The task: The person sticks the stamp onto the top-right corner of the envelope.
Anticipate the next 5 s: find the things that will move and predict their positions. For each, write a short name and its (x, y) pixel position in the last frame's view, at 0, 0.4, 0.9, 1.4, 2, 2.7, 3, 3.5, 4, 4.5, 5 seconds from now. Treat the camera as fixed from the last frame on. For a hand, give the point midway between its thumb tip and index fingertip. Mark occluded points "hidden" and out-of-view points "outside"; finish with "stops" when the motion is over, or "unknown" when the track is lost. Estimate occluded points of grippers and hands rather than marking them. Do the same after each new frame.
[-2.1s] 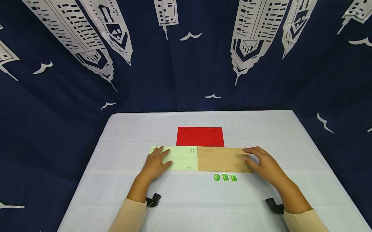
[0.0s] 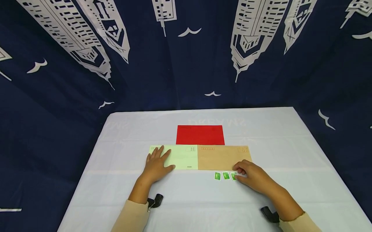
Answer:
green postage stamp: (234, 176) (234, 176) (235, 177) (233, 173) (227, 167) (219, 162) (215, 160) (210, 156) (204, 154) (199, 152) (194, 150)
right hand: (239, 174) (240, 175) (241, 175) (240, 172) (232, 165) (224, 160) (221, 158) (216, 155) (210, 153) (205, 150) (201, 148)

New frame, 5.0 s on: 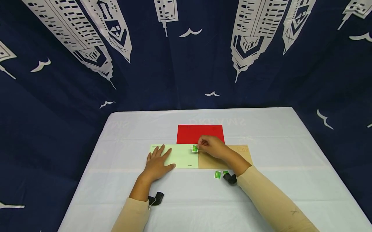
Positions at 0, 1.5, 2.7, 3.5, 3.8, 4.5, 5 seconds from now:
right hand: (202, 147) (194, 147) (195, 147) (194, 146) (193, 148) (193, 148) (193, 145)

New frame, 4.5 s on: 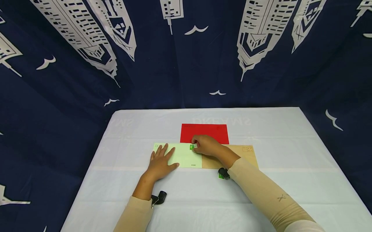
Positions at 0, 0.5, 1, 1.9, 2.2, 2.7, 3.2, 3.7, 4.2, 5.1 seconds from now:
right hand: (196, 148) (197, 145) (201, 141) (214, 146) (217, 149) (223, 155) (230, 160) (234, 167) (234, 172) unknown

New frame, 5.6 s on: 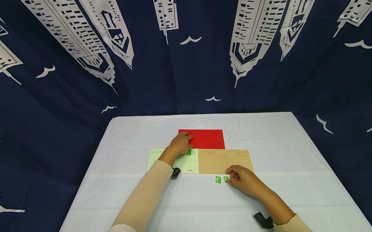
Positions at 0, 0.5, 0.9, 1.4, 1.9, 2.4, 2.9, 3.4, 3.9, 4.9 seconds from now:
green postage stamp: (226, 179) (227, 178) (228, 178) (227, 179) (228, 179) (228, 175) (231, 166) (235, 152) (233, 146) (225, 139)
right hand: (232, 177) (232, 179) (232, 179) (233, 179) (234, 177) (235, 174) (237, 164) (242, 150) (239, 143) (232, 138)

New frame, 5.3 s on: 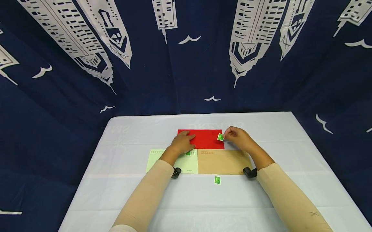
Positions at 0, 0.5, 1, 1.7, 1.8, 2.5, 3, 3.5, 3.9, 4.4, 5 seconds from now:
green postage stamp: (220, 137) (218, 137) (216, 135) (215, 133) stops
right hand: (228, 136) (225, 135) (224, 134) (222, 132) (222, 132) (221, 132) (220, 131) stops

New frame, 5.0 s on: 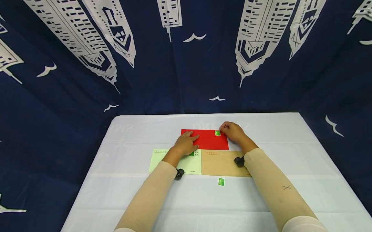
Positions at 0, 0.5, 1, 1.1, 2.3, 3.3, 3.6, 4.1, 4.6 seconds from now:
right hand: (226, 129) (228, 128) (230, 128) (231, 128) (233, 134) (233, 156) (233, 165) (232, 176) (229, 180)

